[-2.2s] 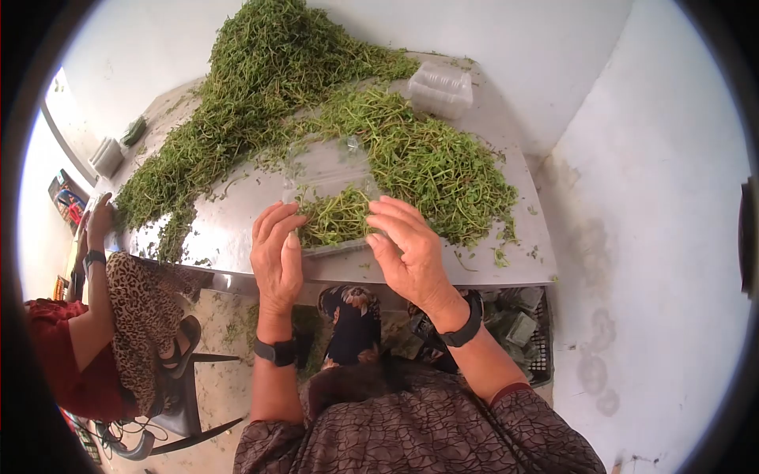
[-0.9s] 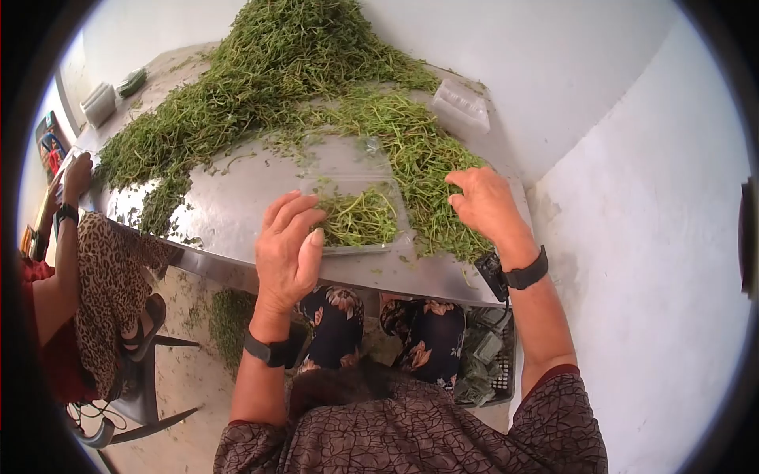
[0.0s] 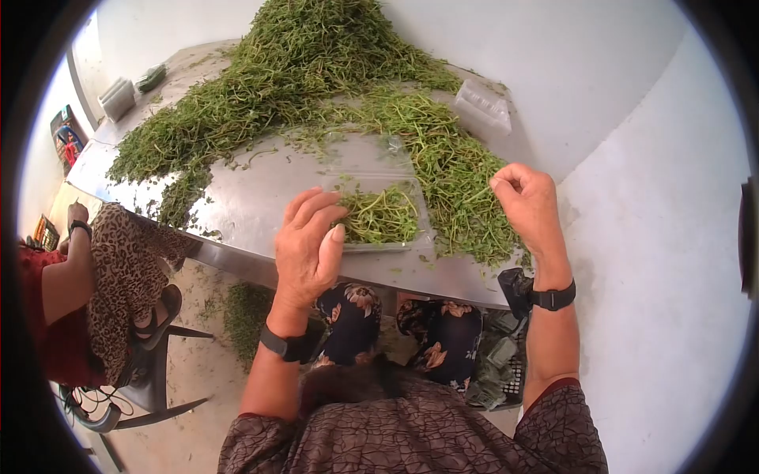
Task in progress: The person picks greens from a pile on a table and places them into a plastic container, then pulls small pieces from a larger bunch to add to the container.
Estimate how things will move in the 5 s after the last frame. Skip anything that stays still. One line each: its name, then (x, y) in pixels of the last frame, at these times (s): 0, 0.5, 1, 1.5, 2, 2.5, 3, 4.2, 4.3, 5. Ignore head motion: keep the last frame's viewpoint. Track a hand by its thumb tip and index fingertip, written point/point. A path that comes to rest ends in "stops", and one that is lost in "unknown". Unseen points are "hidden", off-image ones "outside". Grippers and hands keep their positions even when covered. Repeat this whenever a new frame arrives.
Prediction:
bunch of leafy greens: hidden hidden hidden hidden hidden hidden hidden hidden (492, 188) (504, 152)
left hand: (340, 229)/(341, 211) (339, 231)/(340, 206) (337, 232)/(331, 200) (288, 265)/(282, 238) (384, 346)/(356, 305) (494, 311)/(437, 263) (387, 465)/(370, 406) (473, 202)/(498, 179) (468, 200)/(491, 180) (499, 151)/(490, 149)
right hand: (495, 182)/(495, 188) (437, 195)/(439, 201) (465, 239)/(458, 237) (463, 246)/(460, 246) (466, 249)/(466, 254) (468, 250)/(468, 257) (459, 252)/(459, 258) stops

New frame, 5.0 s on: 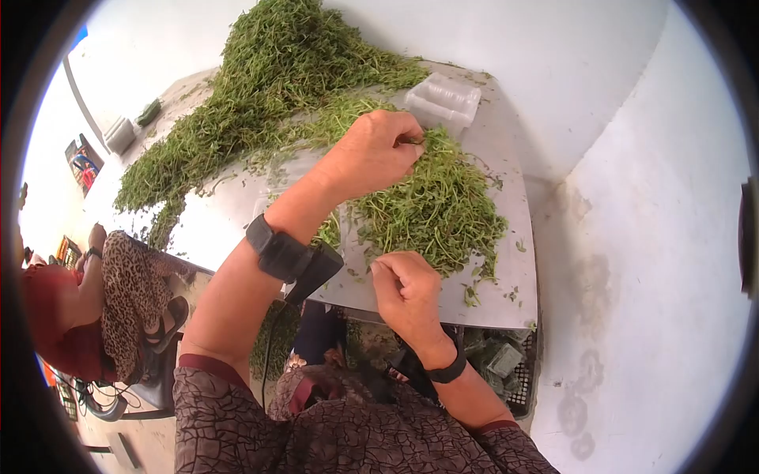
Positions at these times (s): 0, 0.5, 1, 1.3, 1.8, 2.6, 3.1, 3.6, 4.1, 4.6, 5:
bunch of leafy greens: (429, 147) (412, 118) (388, 122) (378, 130) (354, 167) (389, 216) (353, 225) (281, 261) (229, 310) (209, 328) (207, 332)
thin green stem: hidden hidden hidden hidden hidden hidden hidden (389, 260) (388, 256) (389, 257) (343, 243)
left hand: (420, 148)/(414, 146) (400, 129)/(405, 135) (374, 133)/(380, 136) (361, 141)/(368, 141) (320, 174)/(327, 173) (344, 214)/(352, 215) (301, 234)/(308, 231) (260, 273)/(265, 263) (202, 311)/(213, 299) (188, 333)/(196, 316) (188, 335)/(196, 329)
right hand: (378, 268)/(380, 269) (377, 271)/(377, 271) (377, 267)/(377, 267) (380, 264)/(379, 262) (387, 258)/(386, 245) (389, 245)/(383, 232) (424, 248)/(413, 245) (423, 248)/(411, 248) (421, 250)/(409, 248) (421, 252)/(411, 248) (374, 235)/(365, 229)

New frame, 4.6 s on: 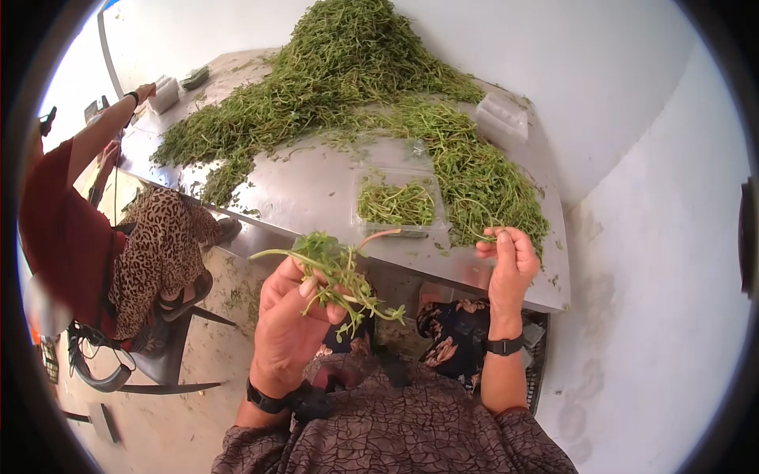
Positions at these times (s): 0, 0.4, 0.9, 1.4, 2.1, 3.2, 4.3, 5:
bunch of leafy greens: (337, 273) (329, 278) (315, 273) (319, 274) (325, 273) (327, 272) (327, 270) (335, 264)
thin green stem: (474, 235) (458, 212) (420, 184) (406, 181) (411, 187) (410, 197) hidden hidden
left hand: (308, 277)/(319, 260) (300, 282)/(312, 275) (288, 277)/(300, 272) (294, 274)/(304, 270) (302, 273)/(309, 270) (303, 274)/(312, 272) (302, 274)/(313, 269) (309, 266)/(320, 262)
right hand: (503, 232)/(494, 229) (488, 208)/(479, 203) (441, 174)/(432, 175) (422, 177)/(418, 178) (425, 184)/(428, 181) (426, 200)/(421, 198) (396, 199)/(398, 184) (386, 201)/(403, 202)

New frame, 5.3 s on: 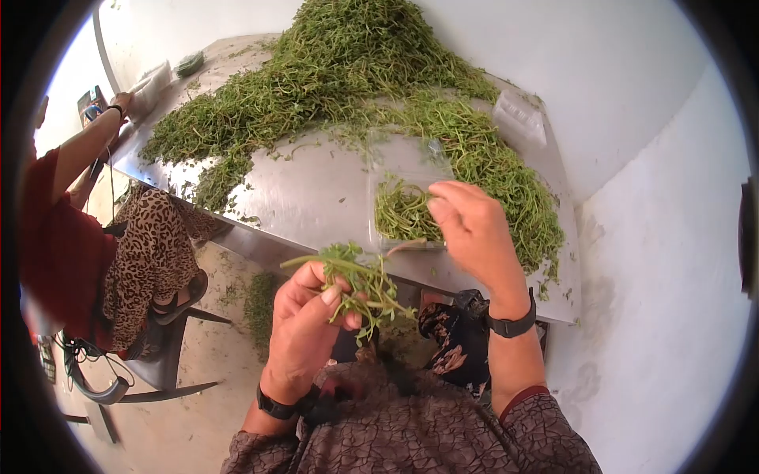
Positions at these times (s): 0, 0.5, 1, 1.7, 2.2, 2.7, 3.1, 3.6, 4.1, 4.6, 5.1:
bunch of leafy greens: (362, 284) (444, 257) (496, 285) (510, 287) (509, 287) (512, 289) (512, 294) (511, 295) (513, 299) stops
small green sprig: hidden hidden hidden hidden hidden (492, 309) (483, 318) (452, 250) hidden hidden hidden
left hand: (332, 286)/(340, 283) (424, 264)/(428, 262) (489, 286)/(489, 287) (495, 294)/(494, 283) (491, 298)/(491, 287) (484, 301)/(486, 287) (474, 297)/(479, 291) (438, 225)/(443, 212) (427, 204)/(447, 184) (446, 228)/(446, 212) (447, 233)/(446, 212)
right hand: (431, 203)/(433, 192) (538, 234)/(488, 207) (522, 271)/(486, 253) (525, 266)/(512, 262) (526, 263)/(515, 261) (528, 264)/(519, 263) (532, 264)/(527, 269) (531, 268)/(527, 273) (534, 273)/(524, 277) stops

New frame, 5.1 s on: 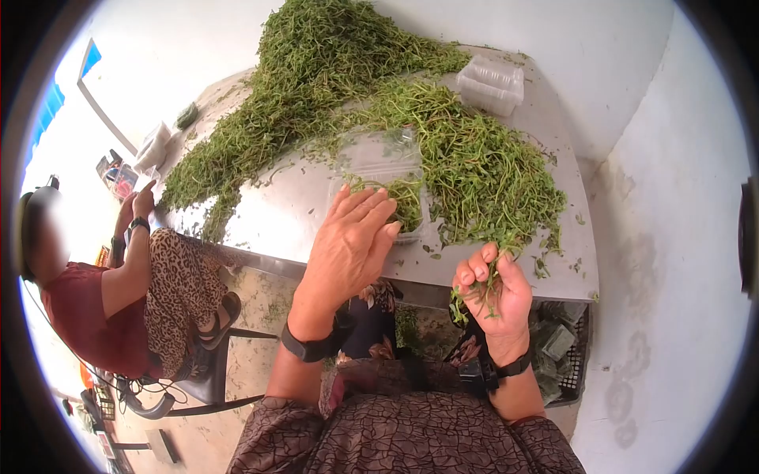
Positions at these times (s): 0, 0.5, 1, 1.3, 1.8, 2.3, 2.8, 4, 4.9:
bunch of leafy greens: (484, 287) (483, 275) (481, 274) (477, 272) (478, 273) (479, 275) (476, 276) (488, 276) (489, 275)
leafy green sprig: hidden hidden hidden hidden hidden hidden (439, 294) (398, 252) (377, 221)
left hand: (391, 224)/(391, 201) (429, 300)/(440, 282) (461, 291)/(449, 280) (470, 289)/(465, 280) (463, 286)/(455, 278) (454, 299)/(446, 294) (424, 306)/(422, 299) (396, 259)/(394, 255) (340, 218)/(343, 202)
right hand: (506, 251)/(491, 260) (508, 243)/(495, 248) (505, 243)/(489, 246) (504, 242)/(486, 246) (504, 244)/(485, 246) (505, 242)/(487, 248) (505, 242)/(490, 247) (497, 243)/(480, 250) (497, 245)/(479, 253)

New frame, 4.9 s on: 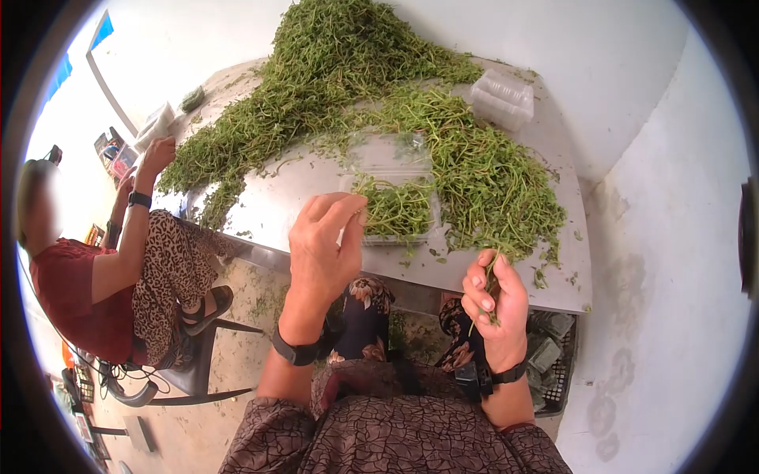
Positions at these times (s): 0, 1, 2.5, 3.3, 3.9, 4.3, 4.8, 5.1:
bunch of leafy greens: (493, 282) hidden (488, 289) (487, 284) (485, 281) (480, 278) (484, 274) (476, 281)
left hand: (354, 215)/(359, 199) (394, 239)/(389, 232) (402, 261)/(409, 241) (408, 253)/(408, 236) (425, 284)/(441, 258) (445, 297)/(467, 271) (462, 292)/(477, 269) (460, 300)/(479, 278)

